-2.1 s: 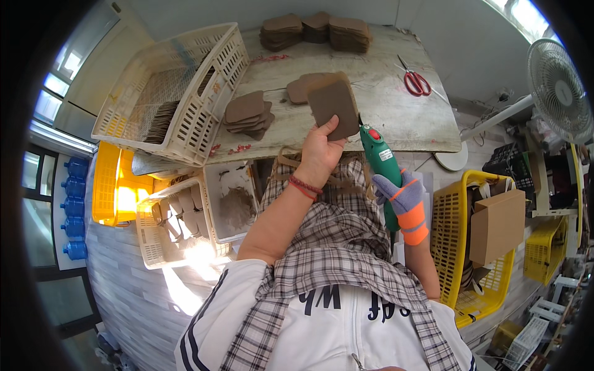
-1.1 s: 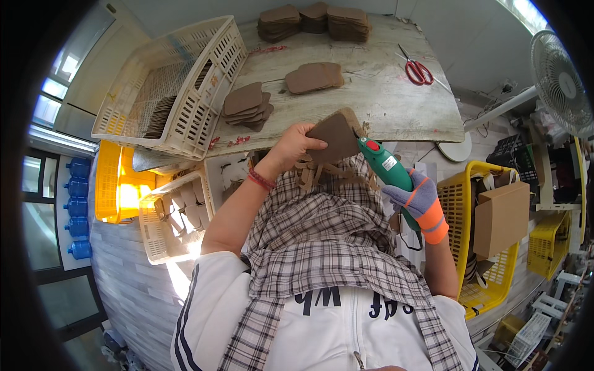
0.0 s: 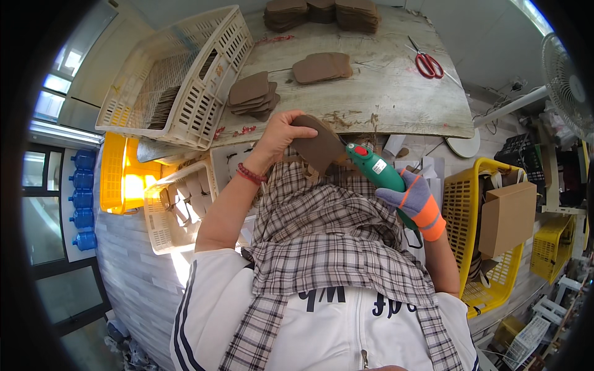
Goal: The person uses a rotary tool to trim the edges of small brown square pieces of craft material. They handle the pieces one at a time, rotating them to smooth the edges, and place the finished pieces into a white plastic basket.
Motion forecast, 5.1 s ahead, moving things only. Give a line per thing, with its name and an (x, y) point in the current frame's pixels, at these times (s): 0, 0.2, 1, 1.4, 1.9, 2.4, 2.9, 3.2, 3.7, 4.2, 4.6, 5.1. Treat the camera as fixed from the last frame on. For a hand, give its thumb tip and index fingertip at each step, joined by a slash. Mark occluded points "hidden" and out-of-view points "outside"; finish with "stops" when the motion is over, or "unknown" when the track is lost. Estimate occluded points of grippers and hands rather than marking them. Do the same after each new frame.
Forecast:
green electric trimming tool: (381, 174) (377, 175) (379, 162) (384, 164) (392, 162) (398, 153) (402, 149) (406, 144) (416, 153) (403, 158) (397, 166) (383, 171)
brown square craft piece: (318, 144) (320, 150) (244, 88) stops
brown square craft piece: (316, 69) (316, 69) (316, 69) (316, 69) (331, 86) (342, 82) (352, 92) (360, 103) (357, 114) (353, 138) (329, 133) (327, 149)
left hand: (315, 133)/(314, 125) (319, 141)/(319, 133) (237, 86)/(236, 78) (307, 69)/(303, 56) (326, 96)/(317, 92) (343, 93)/(338, 84) (356, 104)/(351, 91) (363, 118)/(359, 104) (350, 126)/(352, 108) (340, 147)/(349, 129) (322, 125)/(319, 116) (329, 141)/(330, 127)
right hand: (378, 192)/(385, 182) (374, 194)/(382, 182) (376, 178)/(383, 171) (379, 178)/(386, 174) (386, 175)/(391, 175) (389, 165)/(394, 162) (393, 162)/(397, 159) (396, 157)/(402, 155) (410, 171)/(414, 165) (397, 177)/(403, 167) (393, 184)/(398, 176) (379, 188)/(387, 177)

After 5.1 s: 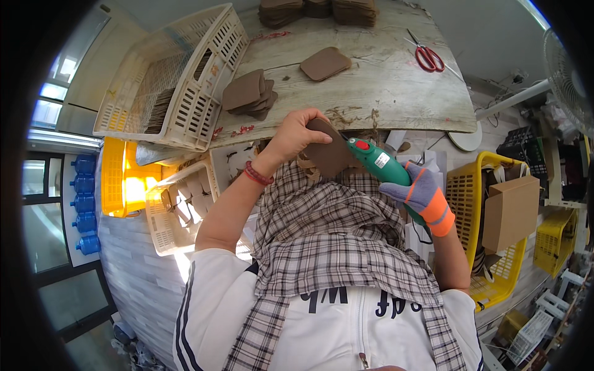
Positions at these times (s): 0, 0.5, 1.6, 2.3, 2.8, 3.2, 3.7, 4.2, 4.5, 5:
green electric trimming tool: (385, 169) (378, 149) (386, 147) (398, 128) (414, 144) (406, 147) (398, 153) (394, 146) (397, 145) (406, 140)
brown square craft piece: (328, 148) (310, 132) (266, 71) (342, 67) (259, 77) (241, 88) stops
brown square craft piece: (324, 64) (324, 64) (324, 64) (324, 64) (324, 64) (324, 64) (337, 79) (329, 72) (339, 75) (355, 93)
left hand: (329, 139)/(330, 125) (301, 119)/(301, 93) (265, 82)/(265, 74) (349, 76)/(345, 69) (252, 82)/(255, 74) (285, 63)/(281, 54) (326, 89)/(314, 81) (332, 83)/(324, 74) (342, 85)/(334, 76) (360, 105)/(356, 90)
right hand: (381, 187)/(390, 175) (373, 165)/(378, 157) (381, 163)/(388, 157) (383, 144)/(397, 137) (403, 157)/(411, 151) (398, 161)/(405, 156) (390, 164)/(398, 161) (386, 160)/(392, 155) (389, 160)/(394, 155) (396, 156)/(403, 151)

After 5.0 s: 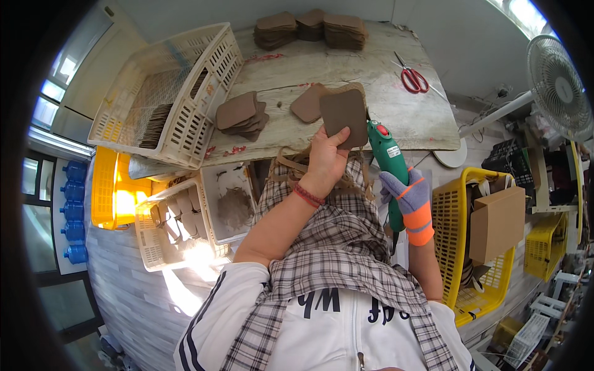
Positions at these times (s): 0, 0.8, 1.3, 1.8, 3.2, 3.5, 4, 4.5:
green electric trimming tool: (391, 160) (388, 184) (379, 186) (369, 193) (364, 185) (373, 185) (376, 184) (379, 165)
brown square craft piece: (343, 117) (332, 154) (314, 164) (307, 167) (271, 134) (238, 107) stops
brown square craft piece: (308, 104) (308, 104) (308, 104) (308, 104) (308, 104) (308, 104) (328, 104) (317, 102)
left hand: (347, 128)/(344, 114) (322, 160)/(329, 145) (306, 158)/(305, 147) (306, 157)/(306, 148) (262, 121)/(262, 116) (243, 89)/(237, 79) (312, 114)/(301, 108) (322, 110)/(315, 101)
right hand: (382, 176)/(388, 171) (381, 201)/(388, 192) (374, 203)/(380, 194) (365, 210)/(371, 201) (360, 203)/(367, 191) (369, 201)/(376, 194) (371, 197)/(379, 194) (372, 179)/(378, 175)

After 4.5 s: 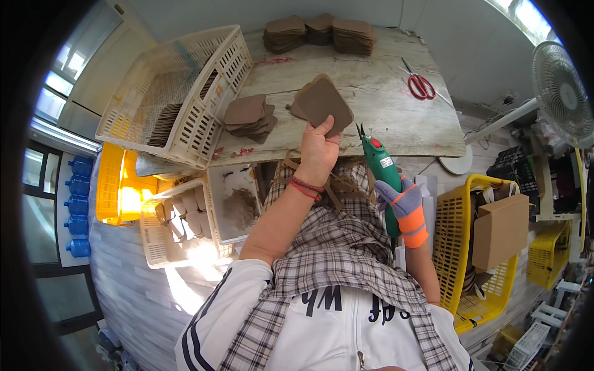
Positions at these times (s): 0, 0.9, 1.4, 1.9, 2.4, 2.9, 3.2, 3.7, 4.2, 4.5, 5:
green electric trimming tool: (384, 171) (400, 164) (399, 189) (390, 187) (380, 197) (370, 197) (367, 192) (380, 182) (382, 182) (374, 156) (380, 152)
brown square craft piece: (324, 107) (355, 135) (341, 153) (328, 167) (316, 171) (319, 181) (316, 186) (295, 131) (237, 87) (290, 96) (322, 105)
left hand: (329, 115)/(322, 105) (356, 148)/(355, 133) (331, 163)/(340, 143) (318, 166)/(323, 153) (311, 161)/(311, 149) (319, 172)/(324, 141) (319, 179)/(333, 135) (281, 130)/(281, 119) (235, 97)/(234, 90) (298, 100)/(294, 94) (336, 112)/(331, 103)
right hand: (377, 184)/(382, 180) (390, 179)/(395, 176) (394, 206)/(400, 197) (384, 205)/(389, 196) (377, 216)/(382, 204) (366, 216)/(374, 202) (362, 211)/(368, 198) (374, 199)/(380, 187) (377, 196)/(382, 187) (365, 173)/(375, 165) (366, 168)/(377, 162)

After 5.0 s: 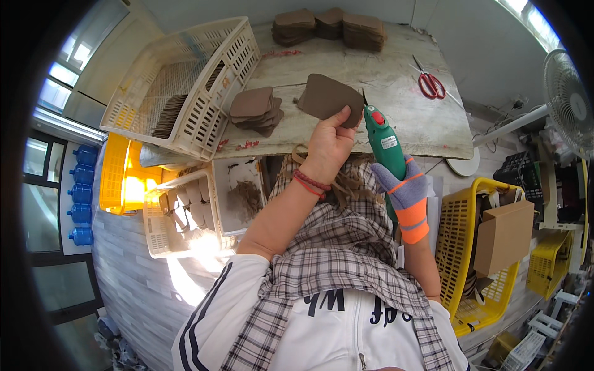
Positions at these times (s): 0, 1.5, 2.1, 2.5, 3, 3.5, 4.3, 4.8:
green electric trimming tool: (388, 150) (392, 171) (394, 167) (400, 166) (406, 181) (391, 182) (378, 195) (371, 190)
brown square craft piece: (330, 100) (253, 99) stops
brown square craft piece: hidden (336, 99) (347, 107) (359, 125) (350, 144) (341, 164) (323, 169) (326, 181)
left hand: (345, 108)/(340, 99) (334, 108)/(331, 100) (348, 116)/(345, 106) (359, 135)/(360, 122) (340, 149)/(346, 133) (333, 163)/(341, 153) (321, 156)/(322, 149) (325, 173)/(336, 148)
right hand: (373, 166)/(385, 161) (384, 183)/(391, 179) (386, 179)/(391, 176) (390, 178)/(396, 175) (397, 197)/(404, 191) (384, 199)/(391, 191) (373, 211)/(381, 201) (366, 208)/(375, 200)

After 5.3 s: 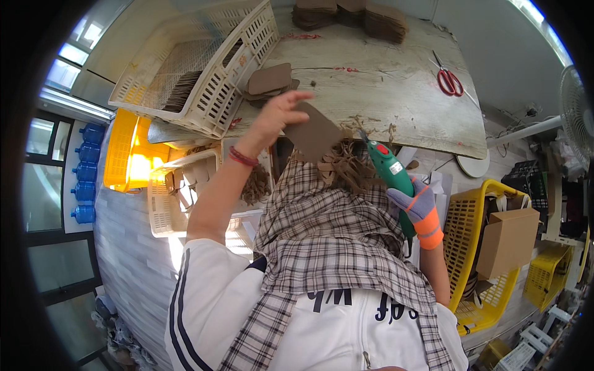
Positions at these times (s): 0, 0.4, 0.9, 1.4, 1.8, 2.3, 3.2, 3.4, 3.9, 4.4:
green electric trimming tool: (394, 175) (401, 180) (400, 181) (399, 176) (396, 165) (386, 145) (327, 98) (346, 98) (425, 137) (437, 150)
brown square craft piece: (313, 131) (270, 81) (271, 97) (271, 105) (280, 112) hidden hidden hidden hidden hidden
stack of brown square pieces: (271, 87) (271, 87) (270, 102) (272, 112) (277, 119) (276, 93) (275, 93) (266, 94) (168, 45) (193, 60)
left hand: (304, 118)/(310, 95) (261, 78)/(260, 57) (272, 102)/(273, 91) (277, 107)/(275, 104) (286, 115)/(290, 97) (279, 102)/(276, 63) (288, 112)/(280, 79) (284, 108)/(277, 75) (176, 51)/(175, 31) (190, 68)/(203, 49)
right hand: (386, 192)/(393, 183) (395, 194)/(399, 186) (394, 193)/(399, 187) (392, 189)/(399, 182) (390, 179)/(395, 173) (379, 157)/(385, 153) (320, 109)/(337, 108) (337, 109)/(350, 109) (417, 148)/(424, 147) (430, 161)/(435, 162)

